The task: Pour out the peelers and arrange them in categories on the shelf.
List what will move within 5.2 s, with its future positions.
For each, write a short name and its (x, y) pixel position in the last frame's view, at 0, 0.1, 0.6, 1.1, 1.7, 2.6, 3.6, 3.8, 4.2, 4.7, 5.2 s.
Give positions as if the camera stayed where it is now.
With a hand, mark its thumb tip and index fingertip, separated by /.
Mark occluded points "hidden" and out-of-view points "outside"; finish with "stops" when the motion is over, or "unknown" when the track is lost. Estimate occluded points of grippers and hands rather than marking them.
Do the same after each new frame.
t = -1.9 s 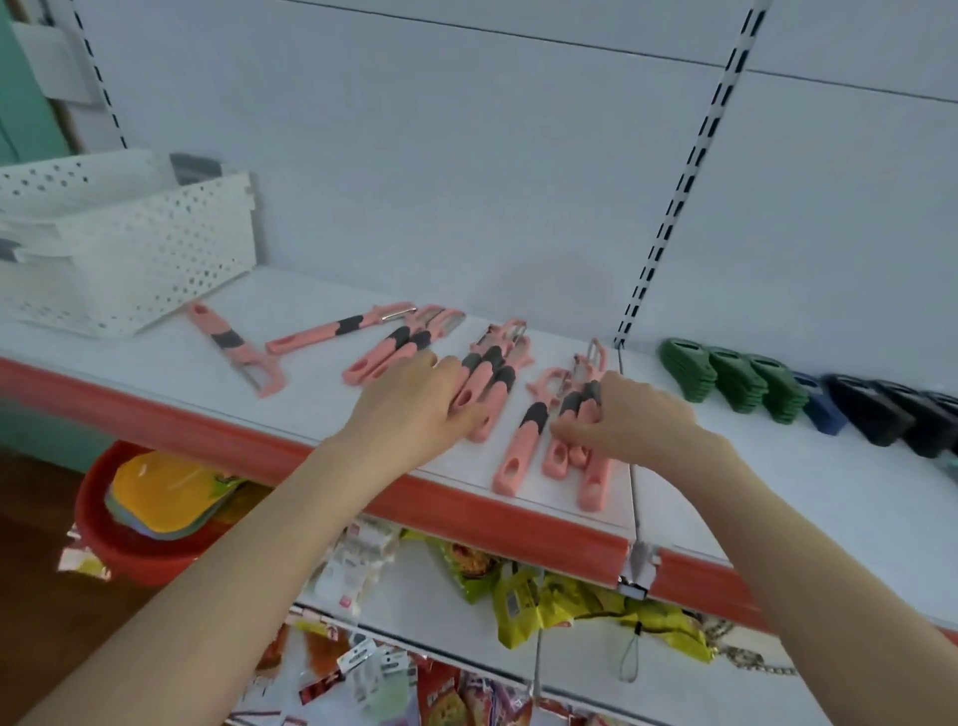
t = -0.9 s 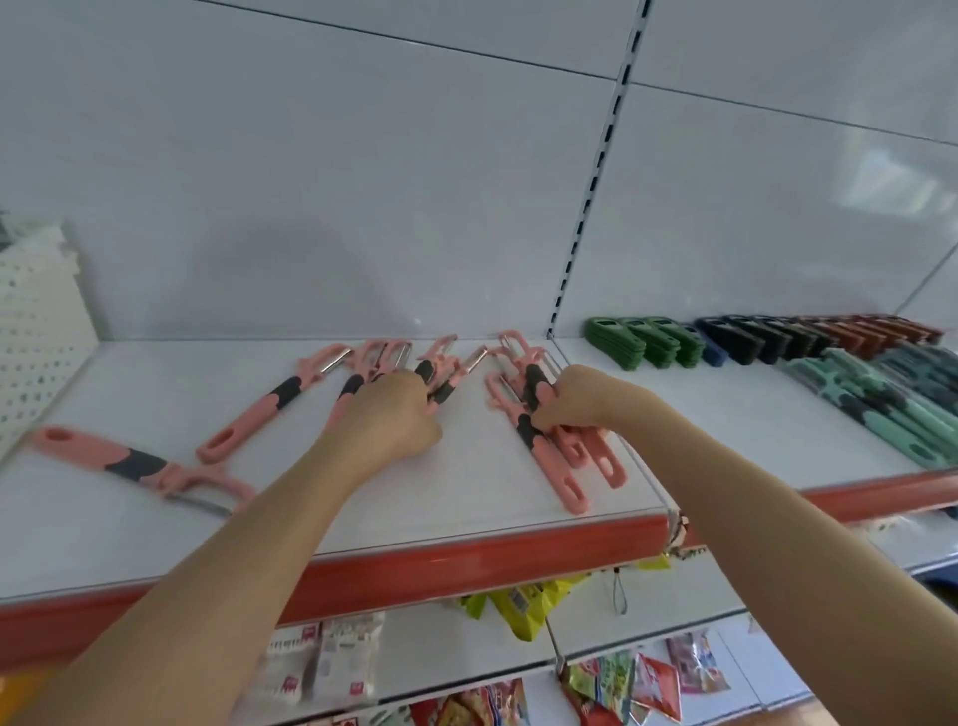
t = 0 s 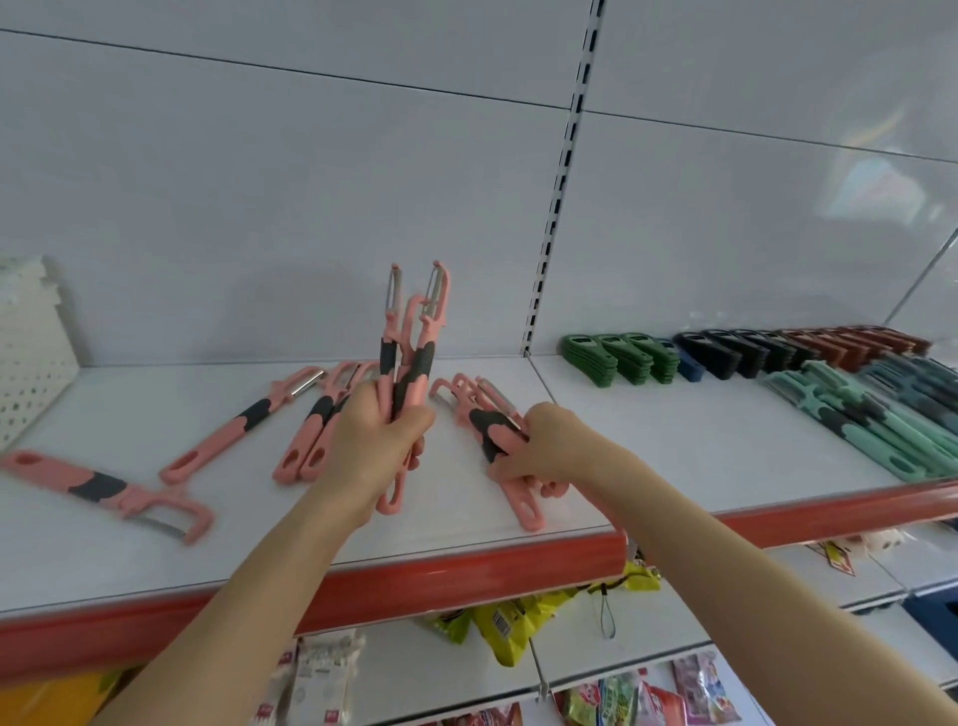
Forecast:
bunch of pink peelers: (409, 367) (403, 369) (464, 347) (458, 381) (494, 388) (556, 385) (740, 424) (737, 429) stops
bunch of pink peelers: (501, 439) (501, 438) (516, 338) (499, 376) (532, 393) (580, 383) (681, 426) (678, 431) stops
left hand: (427, 407)/(421, 395) (423, 409)/(416, 395) (489, 391)/(481, 391) (494, 415)/(481, 371) (504, 415)/(518, 374) (576, 409)/(571, 394) (765, 409)/(751, 430) (766, 415)/(740, 432) (773, 442)/(743, 431) (776, 448)/(742, 422) (735, 440)/(694, 406)
right hand: (495, 470)/(521, 464) (501, 463)/(525, 462) (485, 381)/(503, 379) (471, 389)/(477, 392) (503, 378)/(500, 372) (560, 363)/(550, 377) (738, 396)/(758, 424) (749, 404)/(772, 429) (764, 413)/(761, 416) (772, 410)/(771, 422) (730, 384)/(724, 392)

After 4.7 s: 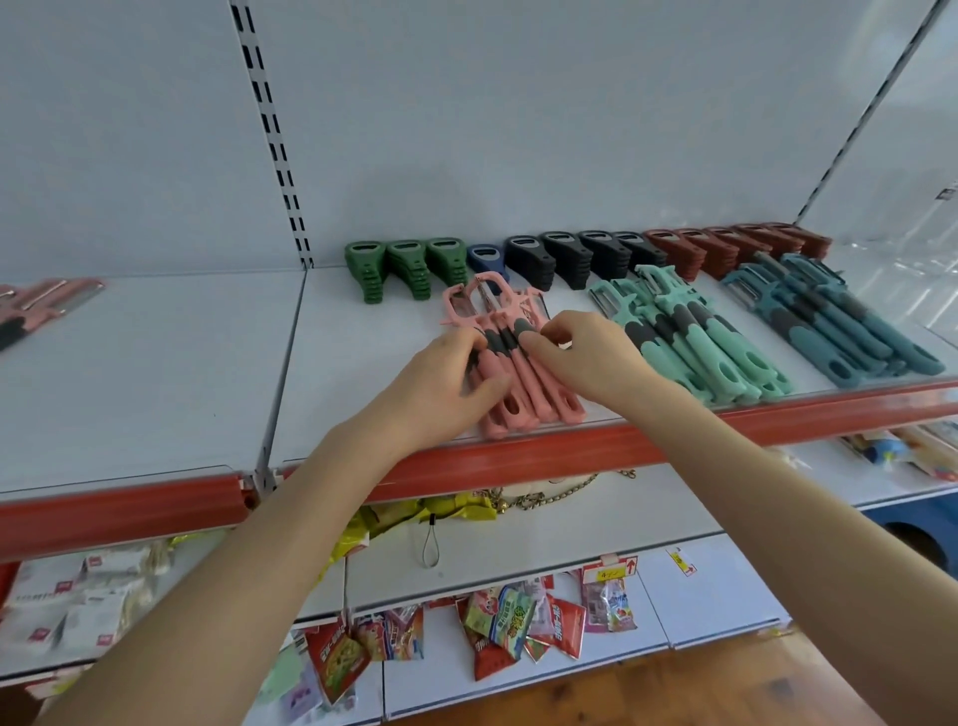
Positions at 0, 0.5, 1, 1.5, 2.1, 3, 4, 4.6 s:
bunch of pink peelers: (519, 347) (529, 350) (574, 316) (574, 316) (574, 316) (574, 316) (574, 316) hidden
pair of pink peelers: (27, 314) (27, 314) (27, 314) (30, 343) (97, 336) (119, 328) (133, 284) (463, 291)
pink peeler: outside outside outside outside outside outside outside (287, 284)
pink peeler: outside outside outside outside outside outside outside (406, 307)
left hand: (508, 370)/(492, 341) (410, 362)/(398, 320) outside outside outside outside outside (385, 310)/(367, 287)
right hand: (522, 324)/(547, 340) (460, 292)/(480, 303) (114, 304)/(158, 284) outside outside outside/(14, 346) outside (393, 301)/(393, 300)

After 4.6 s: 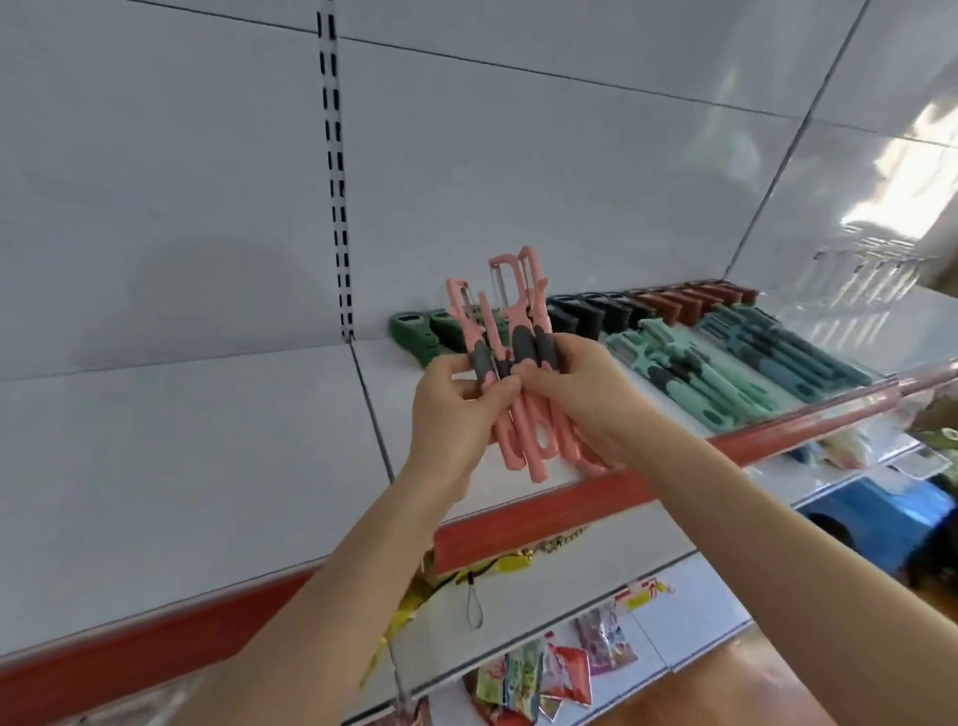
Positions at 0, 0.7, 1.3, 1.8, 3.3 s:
pair of pink peelers: (533, 352) (643, 374) (618, 388) (621, 394) (673, 393)
pink peeler: (481, 359) (617, 369) (580, 387) (588, 400) (655, 399)
pink peeler: (503, 370) (573, 381) (556, 393) (556, 394) (571, 394)
left hand: (516, 373)/(489, 355) (598, 364)/(580, 361) (558, 372)/(531, 375) (586, 389)/(543, 388) (606, 394)/(574, 373)
right hand: (514, 365)/(510, 365) (612, 371)/(644, 385) (616, 376)/(617, 381) (615, 388)/(606, 370) (644, 408)/(616, 385)

